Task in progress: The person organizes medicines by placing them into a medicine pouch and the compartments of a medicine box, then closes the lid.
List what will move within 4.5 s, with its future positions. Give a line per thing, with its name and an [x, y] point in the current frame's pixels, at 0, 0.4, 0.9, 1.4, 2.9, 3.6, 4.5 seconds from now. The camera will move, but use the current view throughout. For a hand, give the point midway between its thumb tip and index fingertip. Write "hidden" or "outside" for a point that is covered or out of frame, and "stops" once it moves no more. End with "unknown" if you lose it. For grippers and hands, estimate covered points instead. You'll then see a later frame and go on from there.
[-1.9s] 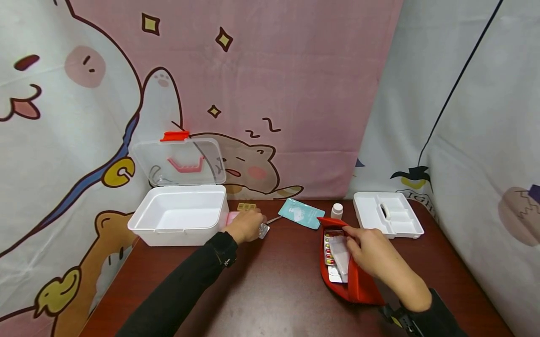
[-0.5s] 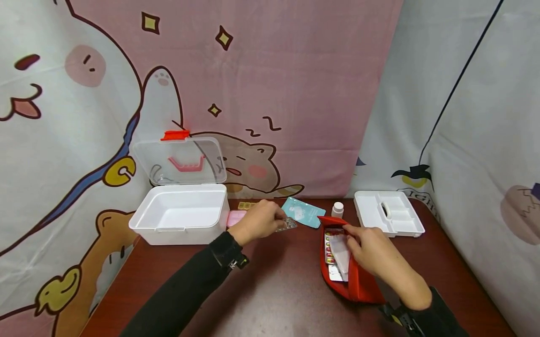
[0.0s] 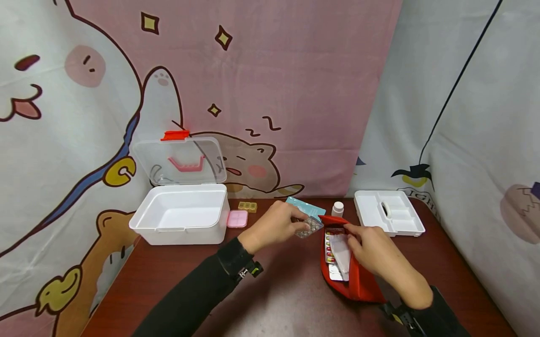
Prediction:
silver pill blister pack: [308, 227] [324, 238] [336, 247] [341, 252] hidden hidden hidden
left hand: [314, 226] [330, 237] [339, 242] [343, 250] [328, 241] [289, 218] [278, 219]

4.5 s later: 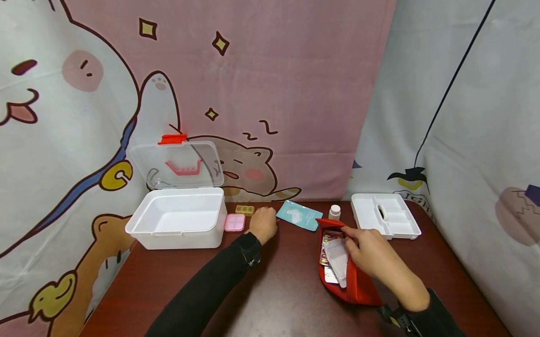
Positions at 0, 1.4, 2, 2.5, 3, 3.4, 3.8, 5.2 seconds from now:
thin metal tweezers: hidden [291, 217] [320, 244] [335, 257] [342, 262] hidden hidden hidden
left hand: [276, 222] [302, 217] [329, 234] [341, 248] [347, 249] [348, 248] [341, 244] [311, 212]

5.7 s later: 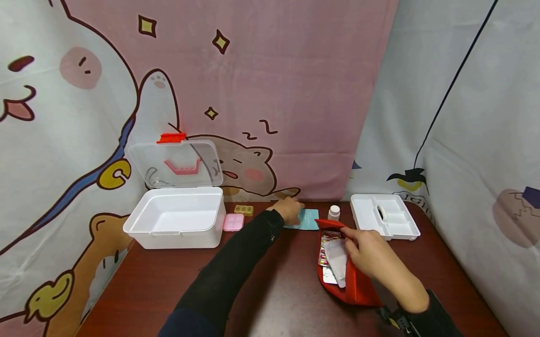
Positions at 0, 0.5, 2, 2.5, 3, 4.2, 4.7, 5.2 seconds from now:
light blue sachet: [304, 219] [297, 222] [293, 219] [295, 243] [314, 254] [336, 256] stops
left hand: [305, 216] [297, 221] [292, 210] [297, 232] [313, 243] [340, 252] stops

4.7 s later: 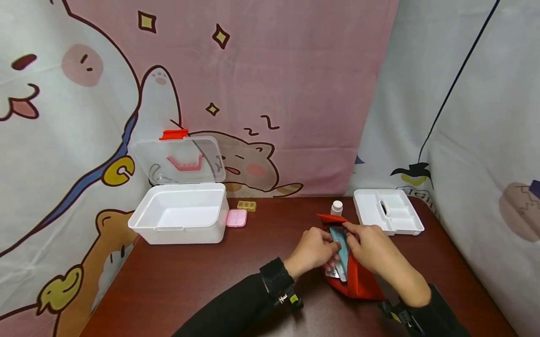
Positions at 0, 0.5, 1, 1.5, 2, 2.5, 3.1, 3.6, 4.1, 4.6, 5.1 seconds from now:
light blue sachet: [341, 251] [340, 253] [339, 256] [339, 256] [339, 256] [340, 251] [329, 240] [326, 238] stops
red zippered medicine pouch: [350, 261] [351, 261] [351, 262] [351, 261] [352, 259] [343, 243] [329, 237] stops
left hand: [344, 248] [341, 247] [328, 236] [322, 256] [325, 260] [325, 236] [317, 226] [311, 221] [312, 209] [317, 189] [315, 190]
right hand: [349, 230] [350, 230] [349, 230] [349, 230] [351, 229] [349, 217] [329, 199] [322, 194] stops

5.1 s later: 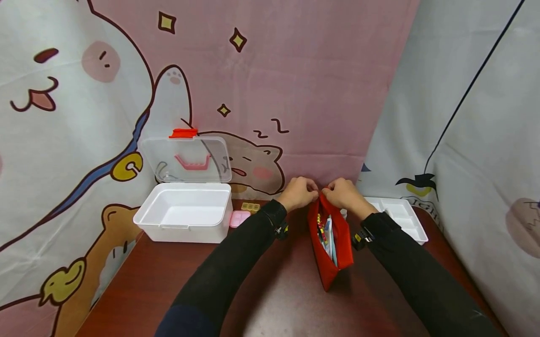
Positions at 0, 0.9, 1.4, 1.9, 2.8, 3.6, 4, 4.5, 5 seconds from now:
left hand: [321, 195] [320, 200] [317, 202] [319, 202] [320, 218] [321, 213] [319, 210] [323, 212] [320, 214]

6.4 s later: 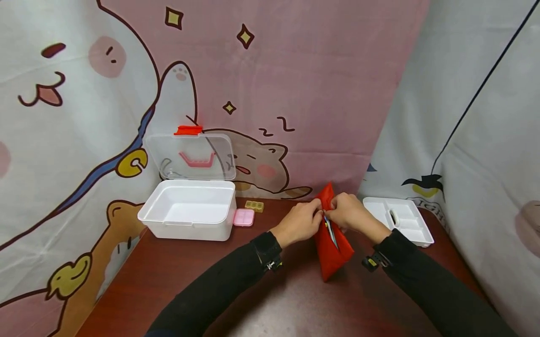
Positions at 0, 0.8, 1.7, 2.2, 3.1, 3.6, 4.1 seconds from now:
left hand: [324, 214] [327, 218] [327, 225] [325, 223] [320, 222] [319, 221] [319, 225]
right hand: [334, 216] [335, 205] [334, 210] [336, 225] [329, 225] [326, 221] [324, 221]

